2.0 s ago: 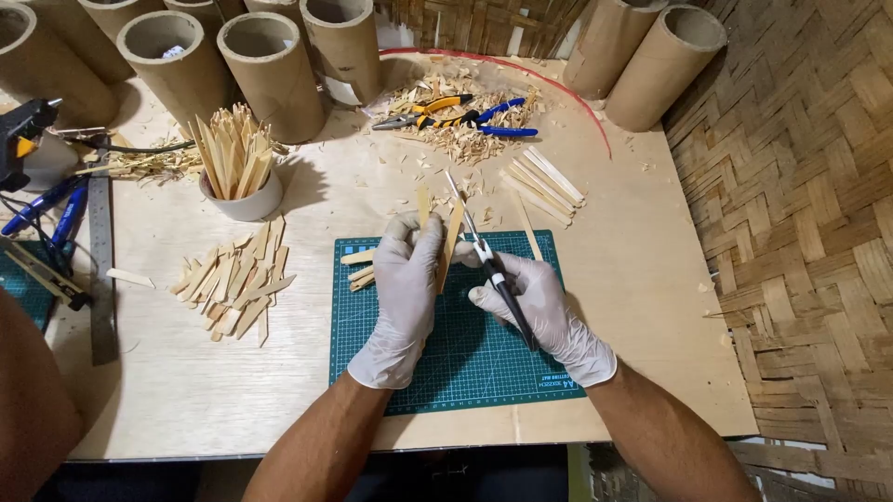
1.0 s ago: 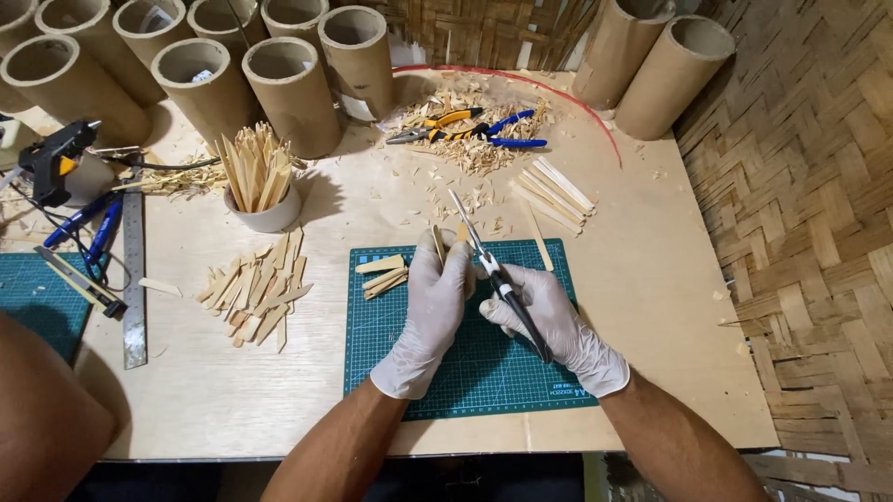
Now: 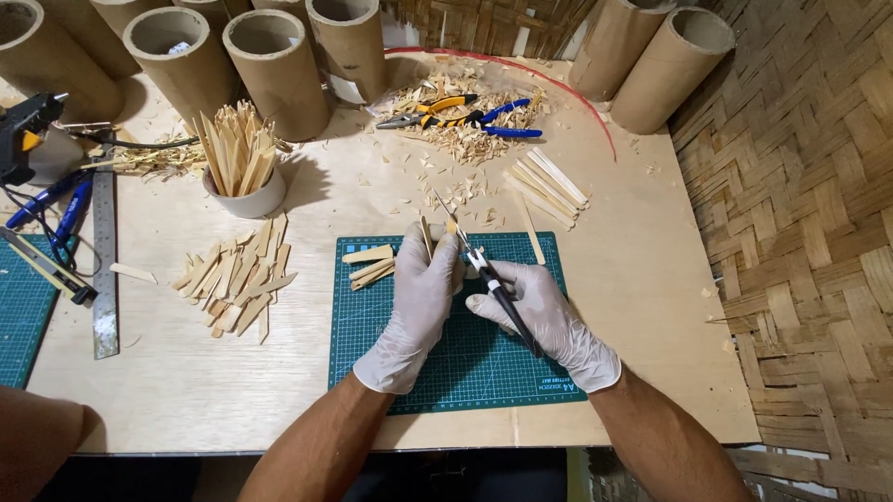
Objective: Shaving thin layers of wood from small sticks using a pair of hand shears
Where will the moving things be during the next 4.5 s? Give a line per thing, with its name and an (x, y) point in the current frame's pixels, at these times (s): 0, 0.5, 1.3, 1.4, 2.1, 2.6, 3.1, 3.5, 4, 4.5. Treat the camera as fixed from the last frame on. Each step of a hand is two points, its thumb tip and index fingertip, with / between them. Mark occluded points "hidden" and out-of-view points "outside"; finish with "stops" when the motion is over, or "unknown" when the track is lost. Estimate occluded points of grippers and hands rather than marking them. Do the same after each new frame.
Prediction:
black and white hand shears: (484, 269) (485, 274) (488, 275) (488, 275) (489, 276) (498, 257) (485, 262) (562, 223) (539, 234) (496, 263)
flat wooden craft stick: (452, 234) (456, 237) (459, 280) (459, 280) (458, 285) (455, 283) (442, 264) (491, 226) (478, 265) (455, 245)
flat wooden craft stick: (426, 237) (429, 241) (437, 246) (437, 247) (436, 249) (429, 245) (409, 242) (383, 233) (402, 242) (420, 250)
left hand: (454, 231)/(453, 241) (461, 242)/(455, 252) (472, 248)/(464, 258) (469, 248)/(464, 259) (469, 250)/(463, 259) (454, 233)/(456, 245) (420, 221)/(429, 221) (396, 217)/(395, 188) (494, 267)/(493, 261) (467, 234)/(462, 221)
right hand: (464, 300)/(463, 272) (464, 306)/(462, 282) (467, 303)/(467, 282) (466, 304)/(468, 282) (461, 305)/(466, 296) (469, 288)/(473, 265) (461, 302)/(465, 262) (525, 252)/(544, 213) (509, 265)/(519, 228) (480, 295)/(477, 275)

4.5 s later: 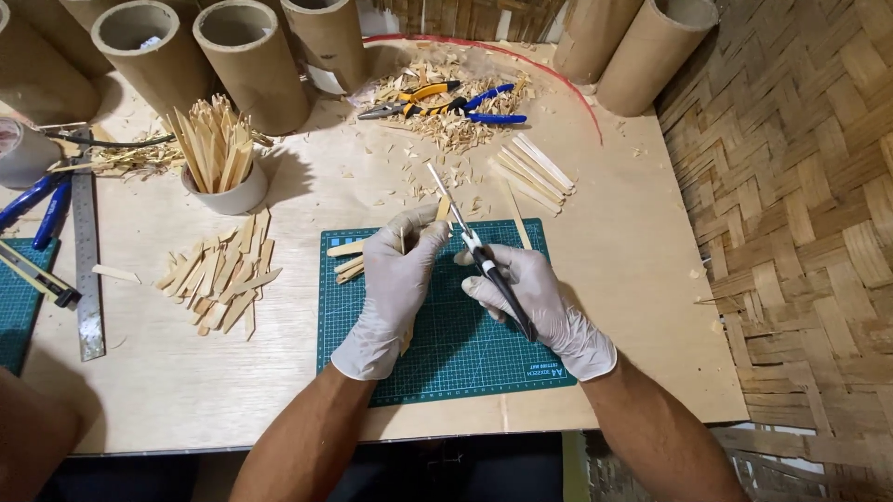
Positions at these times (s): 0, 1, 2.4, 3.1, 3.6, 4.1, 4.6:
black and white hand shears: (479, 251) (477, 257) (481, 261) (490, 236) (530, 212) (520, 217) (477, 251)
flat wooden craft stick: (437, 234) (435, 252) (446, 272) (442, 260) (412, 306) (410, 326) (410, 326)
flat wooden craft stick: (516, 218) (516, 218) (516, 218) (516, 218) (522, 223) (480, 207) (437, 252)
left hand: (448, 222)/(443, 209) (454, 222)/(448, 219) (463, 239)/(460, 233) (455, 229)/(452, 221) (406, 260)/(398, 245) (460, 218)/(452, 201) (443, 223)/(440, 209)
right hand: (464, 284)/(461, 264) (461, 291)/(459, 272) (463, 293)/(467, 287) (467, 262)/(474, 253) (519, 231)/(533, 204) (494, 248)/(504, 226) (459, 285)/(460, 259)

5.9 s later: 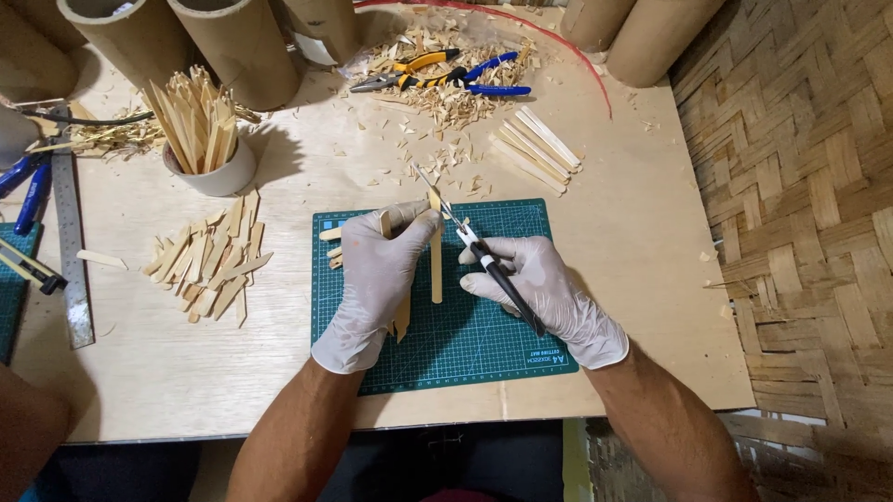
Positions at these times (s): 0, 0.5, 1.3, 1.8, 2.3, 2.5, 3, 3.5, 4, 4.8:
black and white hand shears: (476, 247) (477, 248) (474, 252) (474, 254) (474, 242) (494, 218) (598, 176) (538, 199) (471, 240) (465, 242)
flat wooden craft stick: (435, 248) (443, 260) (441, 268) (446, 270) (451, 261) (444, 233) (489, 193) (485, 239) (436, 206) (428, 205)
flat wooden craft stick: (385, 224) (396, 230) (393, 230) (392, 230) (389, 228) (378, 222) (394, 222) stops
left hand: (439, 214)/(443, 205) (451, 229)/(451, 216) (448, 232)/(452, 226) (453, 235)/(455, 227) (456, 222)/(455, 218) (433, 197)/(437, 194) (447, 212)/(445, 199) (489, 244)/(489, 239) (437, 205)/(445, 206) (433, 202)/(438, 207)
right hand: (463, 286)/(459, 254) (462, 284)/(458, 261) (454, 283)/(453, 266) (457, 283)/(455, 270) (453, 276)/(460, 268) (461, 261)/(465, 218) (541, 196)/(566, 182) (500, 226)/(516, 180) (453, 270)/(456, 247) (453, 283)/(452, 253)

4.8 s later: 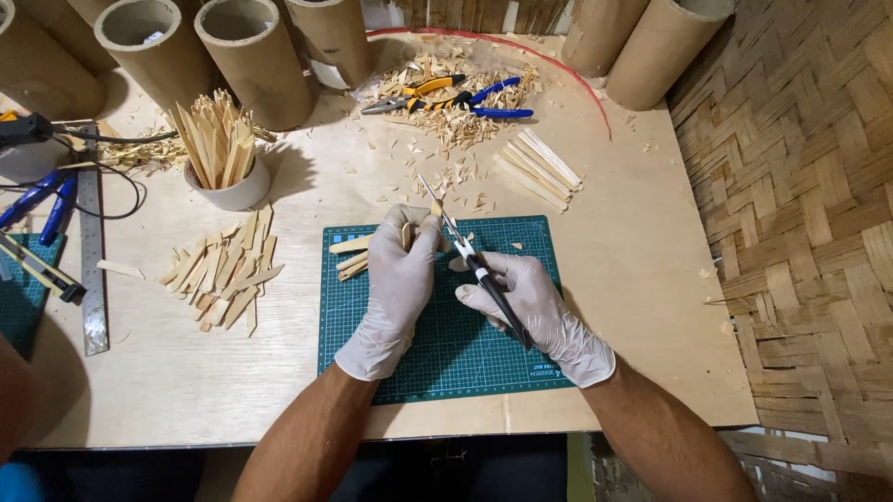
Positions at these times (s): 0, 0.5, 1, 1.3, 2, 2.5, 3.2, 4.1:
black and white hand shears: (469, 257) (472, 261) (474, 259) (475, 261) (475, 263) (475, 263) (492, 238) (513, 228)
flat wooden craft stick: (434, 220) (435, 221) (445, 231) (446, 231) (447, 235) (450, 236) (446, 264) (392, 277)
flat wooden craft stick: (407, 236) (406, 238) (415, 245) (414, 246) (414, 247) (418, 251) (416, 246) (459, 252)
left hand: (438, 218)/(443, 222) (439, 218)/(444, 228) (450, 234)/(454, 244) (450, 235)/(454, 247) (453, 237)/(455, 244) (455, 241)/(458, 250) (451, 227)/(456, 233) (452, 277)/(469, 218)
right hand: (456, 296)/(456, 267) (459, 298)/(456, 275) (459, 293)/(455, 273) (458, 292)/(456, 275) (455, 293)/(454, 280) (458, 287)/(459, 274) (465, 263)/(471, 241) (476, 262)/(488, 223)

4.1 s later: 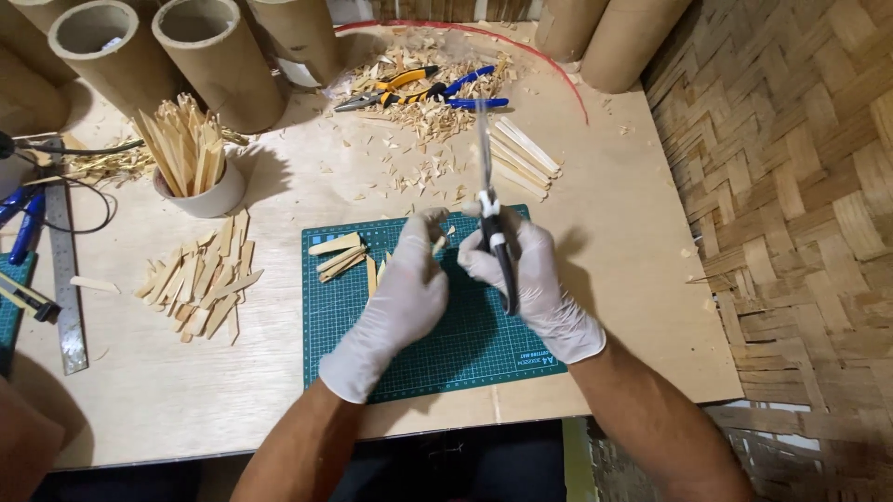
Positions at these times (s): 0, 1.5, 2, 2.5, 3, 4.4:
black and white hand shears: (491, 219) (462, 243) (458, 247) stops
flat wooden craft stick: (438, 247) (415, 250) (414, 250) (414, 251) (414, 251) (424, 269)
left hand: (432, 272)/(446, 211) (425, 217)/(419, 202) (425, 214)/(421, 205) (425, 214)/(422, 209) (426, 213)/(423, 213) (428, 225)/(426, 237)
right hand: (456, 256)/(466, 215) (448, 280)/(445, 252) (445, 286)/(441, 256) (444, 286)/(442, 259) (444, 287)/(439, 259) (444, 291)/(441, 273)

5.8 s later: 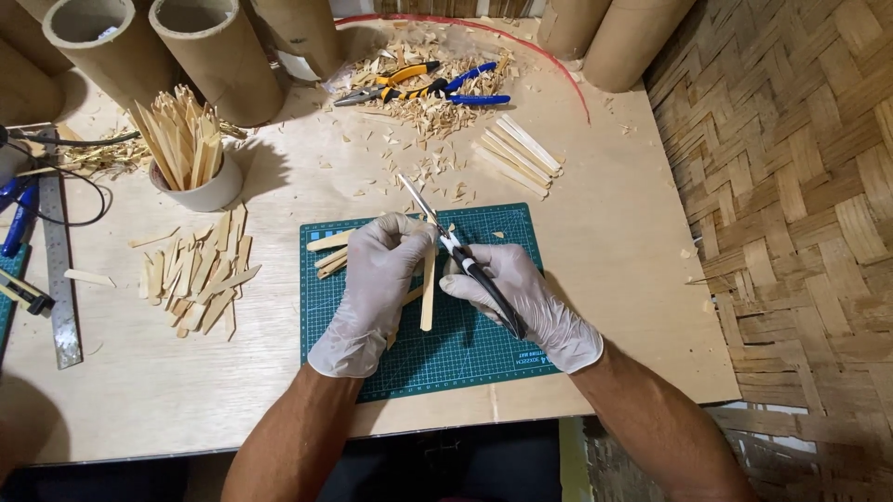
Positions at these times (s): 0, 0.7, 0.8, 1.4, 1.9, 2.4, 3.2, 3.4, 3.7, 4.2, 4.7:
black and white hand shears: (459, 251) (526, 192) (550, 185) (503, 203) (460, 241) (457, 242) (458, 246) stops
flat wooden craft stick: (428, 276) (448, 210) (461, 212) (453, 223) (417, 211) (419, 213) (419, 246) (428, 256) (427, 257) (426, 260) (431, 266)
left hand: (435, 228)/(433, 237) (417, 204)/(415, 207) (429, 213)/(427, 217) (456, 230)/(458, 229) (418, 212)/(417, 196) (421, 209)/(420, 198) (429, 216)/(429, 216) (435, 222)/(437, 222) (435, 225)/(439, 224) (434, 226)/(436, 227) (440, 231)/(442, 233)
right hand: (441, 282)/(446, 278) (484, 220)/(501, 186) (499, 208)/(519, 179) (470, 238)/(479, 198) (443, 277)/(440, 253) (444, 282)/(440, 256) (445, 281)/(441, 266) stops

